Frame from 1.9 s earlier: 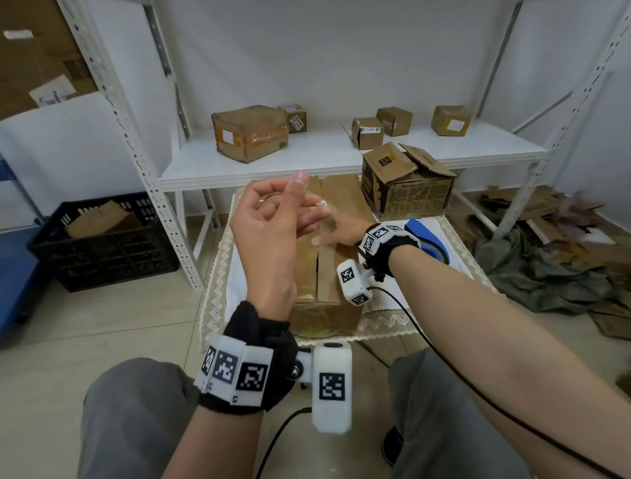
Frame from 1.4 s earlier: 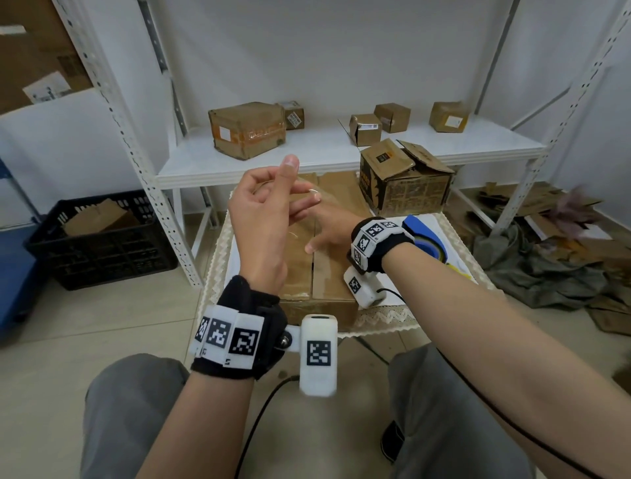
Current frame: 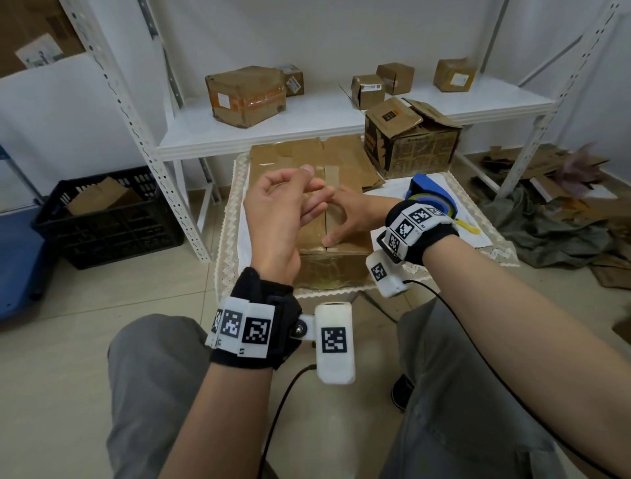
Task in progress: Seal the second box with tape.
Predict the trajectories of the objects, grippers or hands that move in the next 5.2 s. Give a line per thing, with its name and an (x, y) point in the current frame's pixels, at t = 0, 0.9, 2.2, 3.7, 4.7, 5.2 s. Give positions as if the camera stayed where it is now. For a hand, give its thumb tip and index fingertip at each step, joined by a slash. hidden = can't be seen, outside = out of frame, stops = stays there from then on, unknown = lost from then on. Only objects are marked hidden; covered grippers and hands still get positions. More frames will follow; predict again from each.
strip of clear tape: (321, 193) (318, 248) (316, 271) (325, 269) stops
left hand: (310, 168)/(302, 172) (305, 222)/(295, 226) (303, 291)/(302, 303) (323, 237)/(316, 230) (335, 234)/(326, 208) (322, 222)/(321, 179)
right hand: (320, 244)/(317, 197) (321, 265)/(313, 201) (328, 271)/(308, 205) (319, 249)/(312, 207) (329, 233)/(328, 179) (326, 204)/(323, 160)

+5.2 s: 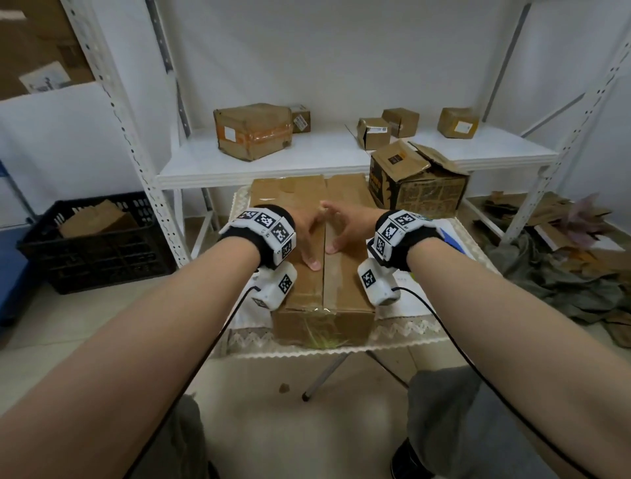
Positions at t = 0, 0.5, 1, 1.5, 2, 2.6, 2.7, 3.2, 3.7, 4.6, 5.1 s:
long brown cardboard box: (323, 277) (323, 277) (323, 277) (322, 273) (339, 252) (336, 242) (337, 241) (336, 224) (315, 223) (329, 232) (332, 234)
left hand: (321, 270)/(322, 221) (321, 262)/(325, 202) (322, 258)/(321, 226) (308, 254)/(295, 278) (301, 314)/(302, 312) (316, 288)/(309, 284) (318, 287)/(310, 279) (269, 253)/(289, 260) (308, 259)/(289, 228) (335, 179)/(325, 148) (332, 174)/(327, 161)
right hand: (327, 249)/(326, 201) (328, 230)/(333, 190) (313, 284)/(319, 224) (342, 249)/(343, 265) (378, 228)/(359, 242) (381, 226)/(356, 233) (383, 227)/(358, 236) (368, 227)/(352, 236) (344, 251)/(347, 223) (369, 163)/(359, 147) (430, 190)/(434, 183)

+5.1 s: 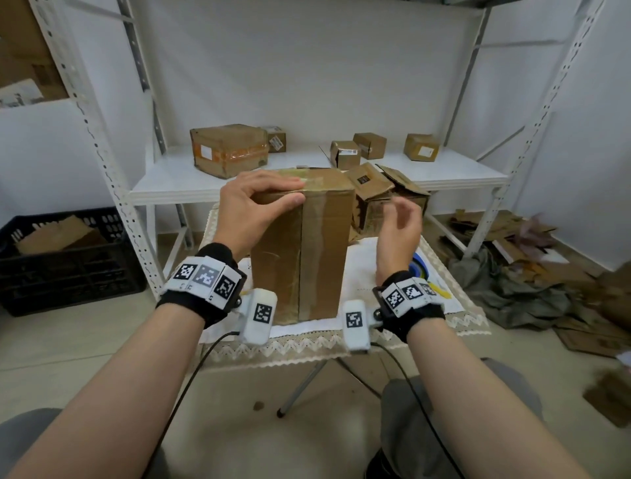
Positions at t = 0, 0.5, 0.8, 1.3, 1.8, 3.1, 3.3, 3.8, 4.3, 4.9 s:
blue tape dispenser with yellow roll: (418, 267) (394, 263) (402, 254) (422, 155) (362, 140) (332, 159) (332, 162) (342, 170) (359, 165) (362, 145)
left hand: (301, 193)/(296, 182) (302, 194)/(297, 183) (303, 194)/(298, 183) (307, 194)/(304, 179) (279, 122)/(316, 167) (310, 167)/(288, 137) (308, 167)/(299, 133) (303, 161)/(303, 142) (327, 177)/(318, 158) (345, 203)/(337, 159)
right hand: (390, 208)/(394, 202) (408, 275)/(429, 269) (419, 271)/(430, 268) (415, 191)/(442, 182) (380, 166)/(406, 156) (363, 186)/(384, 175) (361, 188)/(380, 178) (368, 191)/(387, 178) (375, 182)/(395, 170) (373, 181)/(392, 167)

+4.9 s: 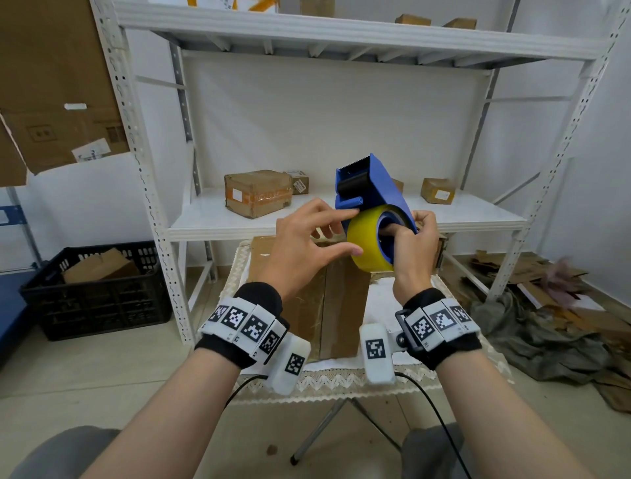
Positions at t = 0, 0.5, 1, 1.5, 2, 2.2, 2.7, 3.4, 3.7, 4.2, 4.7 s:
blue tape dispenser with yellow roll: (375, 212) (372, 208) (367, 199) (375, 194) (375, 194) (376, 197) (380, 202) (380, 179) (352, 247) (341, 466) (345, 476)
left hand: (362, 249)/(356, 211) (355, 245)/(351, 208) (371, 268)/(352, 198) (361, 242)/(341, 218) (358, 235)/(345, 224) (353, 235)/(346, 226) (364, 239)/(351, 223) (375, 216)/(358, 170) (368, 231)/(335, 224) (343, 452)/(339, 395) (331, 456)/(323, 451)
right hand: (388, 229)/(405, 217) (388, 220)/(407, 207) (385, 210)/(402, 192) (387, 210)/(405, 192) (389, 214)/(405, 197) (389, 217)/(404, 199) (393, 222)/(405, 204) (428, 120)/(390, 133) (347, 223)/(359, 170) (344, 434)/(341, 395) (345, 461)/(344, 417)

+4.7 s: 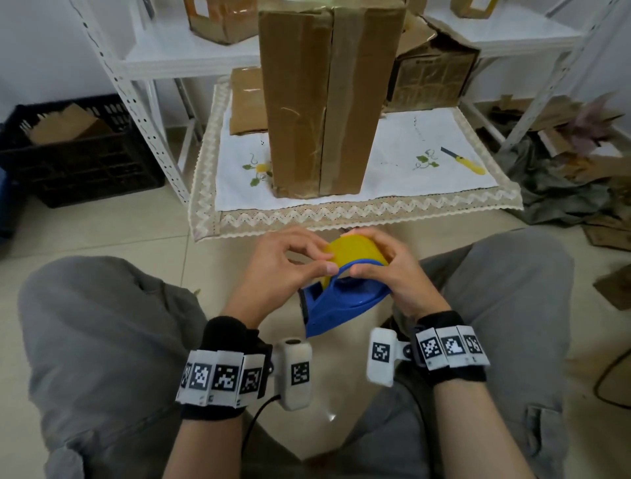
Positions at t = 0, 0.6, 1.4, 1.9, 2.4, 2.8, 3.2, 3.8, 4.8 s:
blue tape dispenser with yellow roll: (347, 282) (333, 283) (337, 290) (341, 299) (343, 296) (342, 286) (342, 302) (343, 306) (346, 307)
left hand: (334, 268)/(326, 265) (318, 265)/(320, 241) (332, 265)/(340, 239) (334, 274)/(343, 248) (336, 270)/(339, 254) (334, 267)/(336, 254) (331, 259)/(340, 252) (340, 270)/(343, 251) (341, 269)/(335, 262)
right hand: (348, 269)/(346, 236) (343, 277)/(339, 236) (358, 242)/(337, 235) (354, 245)/(331, 247) (359, 243)/(336, 244) (365, 233)/(346, 245) (352, 247)/(332, 250) (348, 253)/(330, 250) (350, 253)/(331, 252)

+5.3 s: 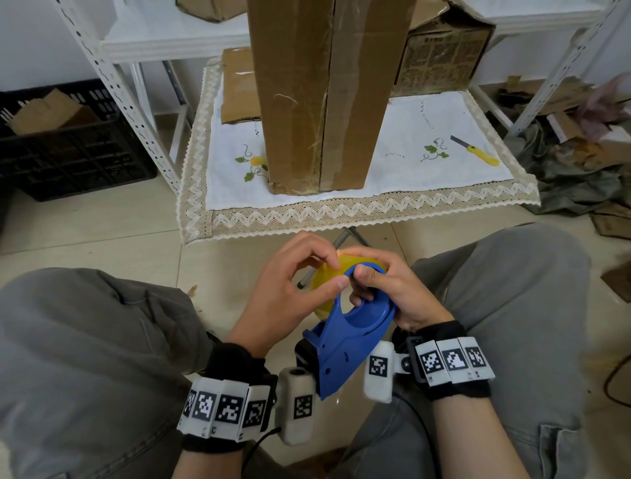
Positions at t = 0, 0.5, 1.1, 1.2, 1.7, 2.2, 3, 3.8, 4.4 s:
left hand: (343, 276)/(335, 268) (344, 277)/(338, 267) (343, 278)/(334, 269) (342, 279)/(333, 270) (344, 279)/(345, 262) (329, 270)/(335, 262) (329, 268)/(331, 270) (333, 276)/(350, 254) (356, 280)/(350, 257)
right hand: (354, 262)/(331, 256) (353, 262)/(331, 256) (352, 263)/(331, 257) (352, 264)/(331, 257) (351, 264)/(331, 257) (349, 263)/(329, 258) (352, 265)/(328, 262) (359, 260)/(332, 253) (367, 252)/(339, 246)

